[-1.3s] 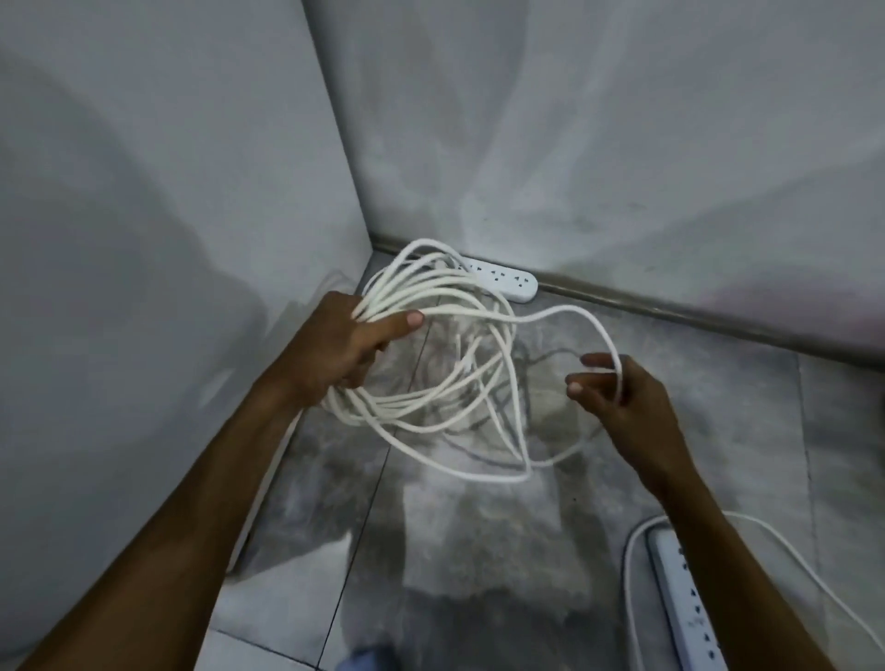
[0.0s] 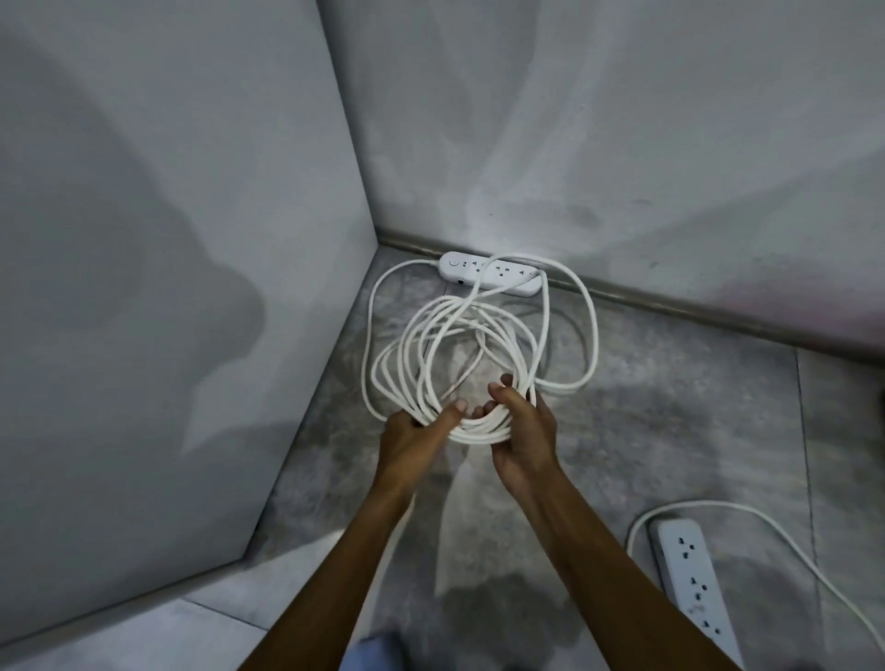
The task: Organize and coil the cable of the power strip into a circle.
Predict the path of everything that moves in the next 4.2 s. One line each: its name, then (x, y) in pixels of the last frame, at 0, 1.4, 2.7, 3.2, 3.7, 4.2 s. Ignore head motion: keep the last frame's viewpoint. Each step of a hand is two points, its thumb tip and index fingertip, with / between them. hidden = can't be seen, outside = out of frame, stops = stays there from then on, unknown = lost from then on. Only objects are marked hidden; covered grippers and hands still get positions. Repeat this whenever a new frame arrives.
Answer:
long white power strip cable: (463, 360) (532, 338) (434, 374) (427, 363) (438, 357) (417, 341)
left hand: (460, 404)/(457, 403) (375, 500)/(380, 485) (450, 425)/(387, 371) (462, 413)/(391, 369) (429, 403)/(407, 347) (439, 404)/(406, 356)
right hand: (488, 391)/(499, 379) (567, 338)/(574, 336) (436, 320)/(429, 301) (445, 321)/(470, 281) (450, 374)/(484, 340) (454, 337)/(458, 295)

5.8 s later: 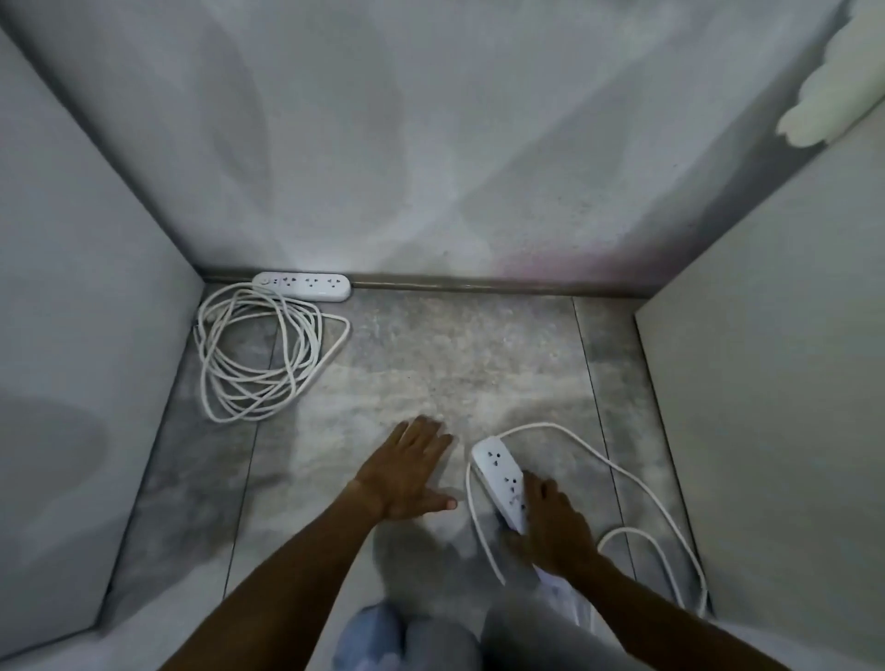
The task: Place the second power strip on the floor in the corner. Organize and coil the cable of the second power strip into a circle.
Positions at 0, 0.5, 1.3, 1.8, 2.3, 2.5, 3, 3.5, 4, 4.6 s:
white rectangular power strip: (514, 501) (479, 386) (496, 364) (518, 369) (515, 386) (539, 374) (556, 307) (546, 303) (538, 307) (538, 307)
shorter white power strip cable: (629, 505) (539, 511) (529, 506) (505, 473) (433, 480) (438, 459) (442, 408) (440, 392) (427, 370) (430, 381)
left hand: (457, 501)/(447, 430) (445, 380)/(441, 344) (465, 383)/(461, 349) (427, 390)/(427, 369) (401, 383)/(408, 360) (453, 399)/(452, 361) (486, 355)/(467, 315) (474, 334)/(452, 298) (423, 378)/(405, 352) (421, 322)/(399, 317)
right hand: (498, 535)/(525, 478) (466, 392)/(465, 352) (466, 360)/(487, 326) (499, 345)/(529, 350) (489, 395)/(547, 374) (515, 376)/(553, 363) (537, 318)/(562, 300) (521, 312)/(553, 295) (426, 415)/(429, 392) (437, 342)/(442, 329)

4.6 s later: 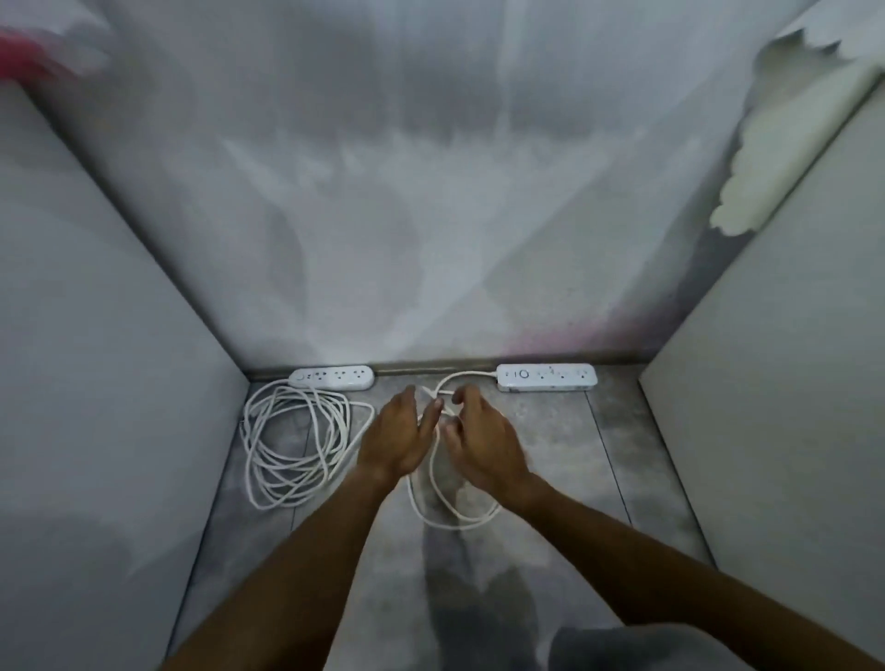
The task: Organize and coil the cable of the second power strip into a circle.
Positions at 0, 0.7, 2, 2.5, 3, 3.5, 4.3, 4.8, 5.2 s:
shorter white power strip cable: (445, 450) (446, 487) (449, 488) (447, 456) (443, 463) (437, 444) (421, 424) (427, 445) (436, 464)
left hand: (435, 401)/(418, 398) (422, 452)/(407, 472) (410, 476)/(387, 446) (460, 524)/(433, 480) (491, 568)/(476, 512) (465, 494)/(445, 475) (432, 463)/(429, 445) (431, 494)/(432, 478) (421, 508)/(418, 489)
right hand: (448, 417)/(451, 405) (419, 489)/(427, 472) (440, 494)/(462, 466) (454, 424)/(454, 411) (422, 417)/(433, 436) (509, 403)/(529, 381) (475, 478)/(479, 471) (460, 459)/(447, 439) (533, 444)/(535, 434)

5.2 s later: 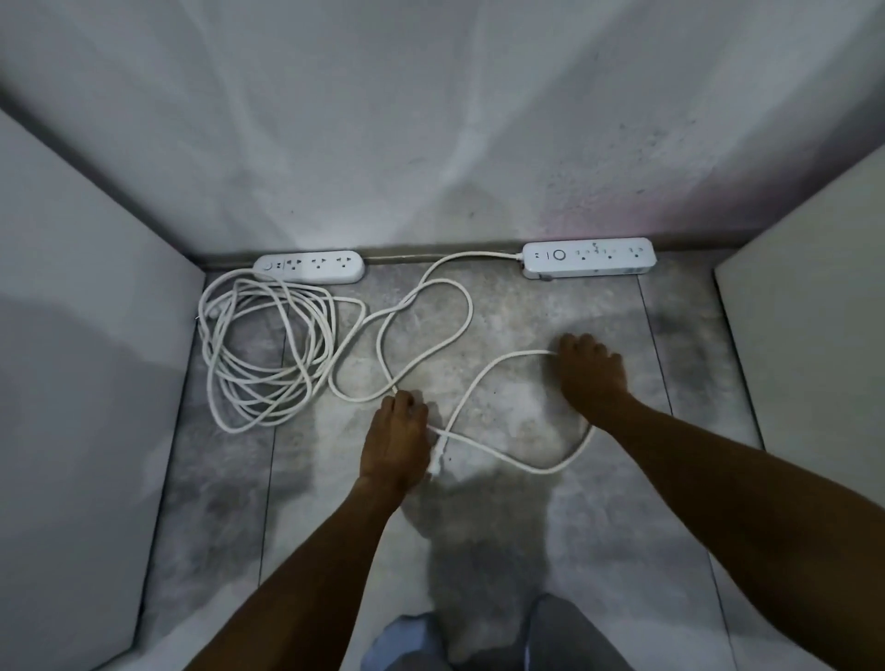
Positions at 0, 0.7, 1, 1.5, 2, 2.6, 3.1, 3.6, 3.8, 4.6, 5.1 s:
shorter white power strip cable: (442, 380) (454, 403) (450, 400) (450, 398) (475, 415) (495, 570) (504, 426) (518, 444) (509, 434) (499, 426) (509, 385)
left hand: (423, 434)/(420, 410) (431, 486)/(431, 460) (428, 489)/(422, 459) (395, 459)/(387, 445) (425, 457)/(427, 411) (480, 291)/(506, 160) (230, 136)/(208, 255) (312, 132)/(358, 171) (505, 249)/(537, 238) (548, 305)/(488, 342) (472, 157)/(388, 209)
right hand: (569, 357)/(571, 343) (460, 405)/(439, 379) (417, 415)/(436, 395) (468, 378)/(473, 353) (573, 372)/(573, 360) (569, 283)/(533, 105) (696, 368)/(714, 391) (630, 322)/(597, 319) (561, 344)/(492, 326) (535, 353)/(562, 340) (600, 384)/(598, 377)

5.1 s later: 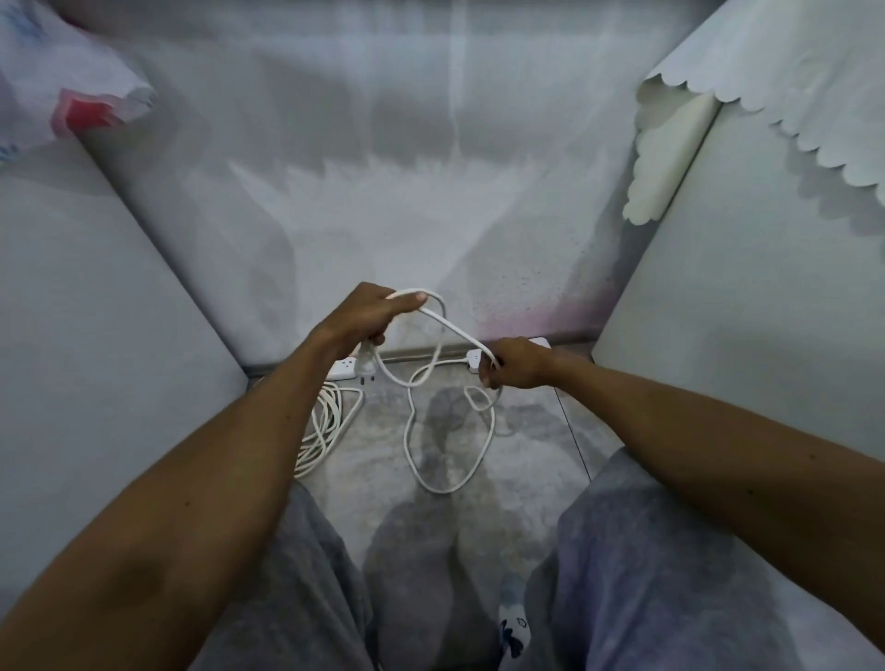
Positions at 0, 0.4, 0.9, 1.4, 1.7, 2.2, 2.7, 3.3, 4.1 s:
shorter white power strip cable: (442, 380) (403, 321) (429, 364) (439, 392) (437, 363) (443, 346) (444, 348) (467, 396) (461, 394)
left hand: (417, 290)/(389, 307) (307, 240)/(295, 265) (394, 262)/(402, 290) (445, 328)/(447, 359) (452, 314)/(433, 331) (409, 306)/(408, 333) (411, 325)/(417, 352) (437, 379)/(422, 332) (455, 374)/(452, 338)
right hand: (490, 386)/(488, 382) (517, 396)/(511, 402) (485, 373)/(457, 369) (448, 353)/(455, 326) (443, 343)/(453, 329) (465, 343)/(469, 346) (452, 349)/(445, 358) (446, 384)/(453, 381) (452, 372)/(448, 336)

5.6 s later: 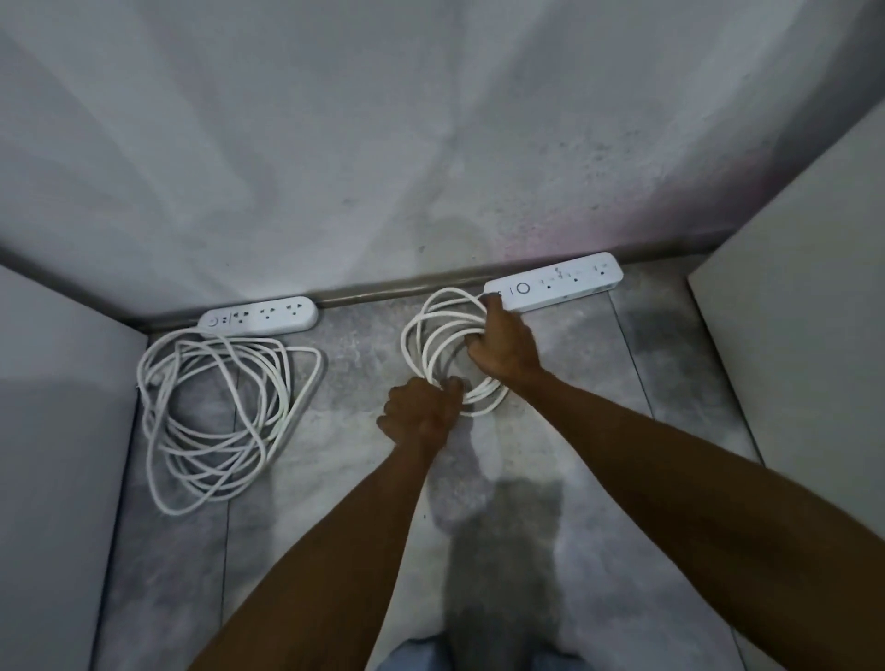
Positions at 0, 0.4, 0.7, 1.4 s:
shorter white power strip cable: (454, 353) (459, 356) (466, 354) (450, 324)
left hand: (458, 373)/(422, 393) (457, 348)/(440, 302) (452, 343)/(449, 308) (412, 285)/(394, 244)
right hand: (469, 338)/(478, 306) (480, 321)/(477, 309) (469, 336)/(471, 301) (453, 282)/(465, 251)

